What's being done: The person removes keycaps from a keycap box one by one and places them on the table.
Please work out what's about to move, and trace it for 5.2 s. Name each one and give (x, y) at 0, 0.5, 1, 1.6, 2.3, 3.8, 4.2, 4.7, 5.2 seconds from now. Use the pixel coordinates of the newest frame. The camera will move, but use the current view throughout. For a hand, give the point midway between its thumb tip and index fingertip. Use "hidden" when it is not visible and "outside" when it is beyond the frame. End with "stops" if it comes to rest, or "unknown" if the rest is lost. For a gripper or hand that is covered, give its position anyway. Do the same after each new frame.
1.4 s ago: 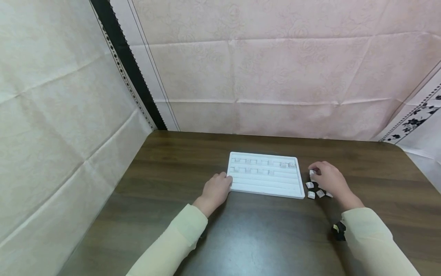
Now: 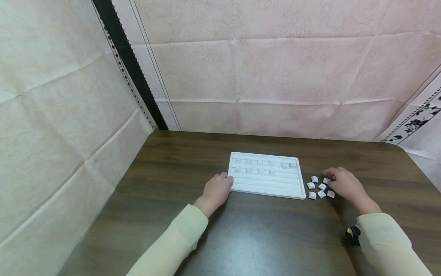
white keycap: (272, 172) (272, 172) (272, 172) (271, 173) (271, 172) (314, 173) (331, 178) (335, 185) (334, 186)
right hand: (324, 178) (310, 171) (283, 169) (269, 172) (269, 173) (312, 174) (328, 178) (332, 185) (333, 185)

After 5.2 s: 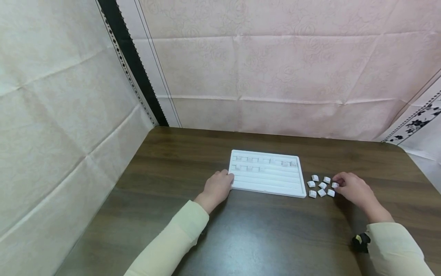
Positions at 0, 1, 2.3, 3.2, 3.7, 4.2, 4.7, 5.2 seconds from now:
white keycap: (262, 169) (262, 169) (261, 170) (271, 166) (291, 167) (306, 167) (319, 172) (319, 175)
right hand: (333, 184) (300, 167) (258, 170) (266, 167) (287, 167) (303, 168) (316, 173) (316, 176)

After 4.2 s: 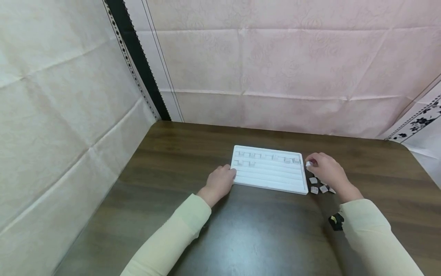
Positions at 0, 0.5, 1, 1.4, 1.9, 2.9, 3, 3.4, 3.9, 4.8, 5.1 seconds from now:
white keycap: (309, 164) (322, 168) (322, 172) stops
white keycap: (252, 164) (252, 164) (252, 164) (252, 164) (252, 164) (252, 164) (252, 164) (252, 164) (252, 164) (271, 158) (287, 157)
right hand: (306, 164) (319, 169) (319, 173) (319, 170) (302, 160) (258, 158) (255, 159) (249, 163) (249, 165) (268, 158) (282, 158)

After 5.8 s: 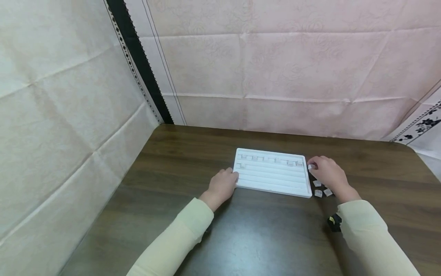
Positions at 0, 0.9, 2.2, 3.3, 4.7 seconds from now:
white keycap: (243, 166) (243, 166) (243, 166) (242, 165) (273, 159)
right hand: (308, 167) (311, 172) (265, 158) (240, 165) (270, 159)

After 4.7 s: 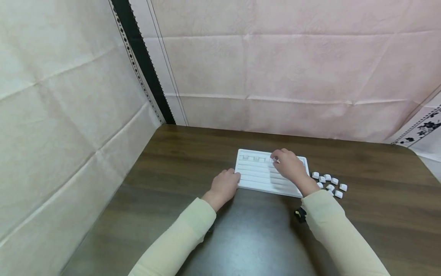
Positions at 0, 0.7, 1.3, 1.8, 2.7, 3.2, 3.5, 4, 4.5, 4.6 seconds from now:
white keycap: (275, 160) (308, 164) (322, 170) (321, 171) hidden hidden hidden hidden hidden hidden
white keycap: (301, 164) (301, 164) (301, 164) (301, 164) (301, 164) (301, 164) (299, 163) (300, 163) (312, 163) (317, 164)
right hand: (271, 160) (304, 165) (319, 169) (319, 169) (309, 163) (298, 163) (297, 164) (299, 163) (311, 163) (315, 164)

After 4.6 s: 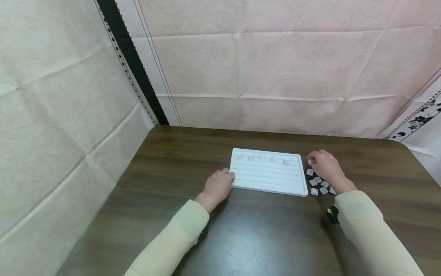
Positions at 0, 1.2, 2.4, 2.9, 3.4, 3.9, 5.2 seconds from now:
white keycap: (311, 162) (325, 167) hidden (325, 168) stops
white keycap: (286, 162) (286, 162) (286, 162) (287, 161) (286, 160) (295, 157) (334, 173)
right hand: (309, 161) (323, 166) (292, 157) (284, 161) (283, 162) (292, 158) (331, 172)

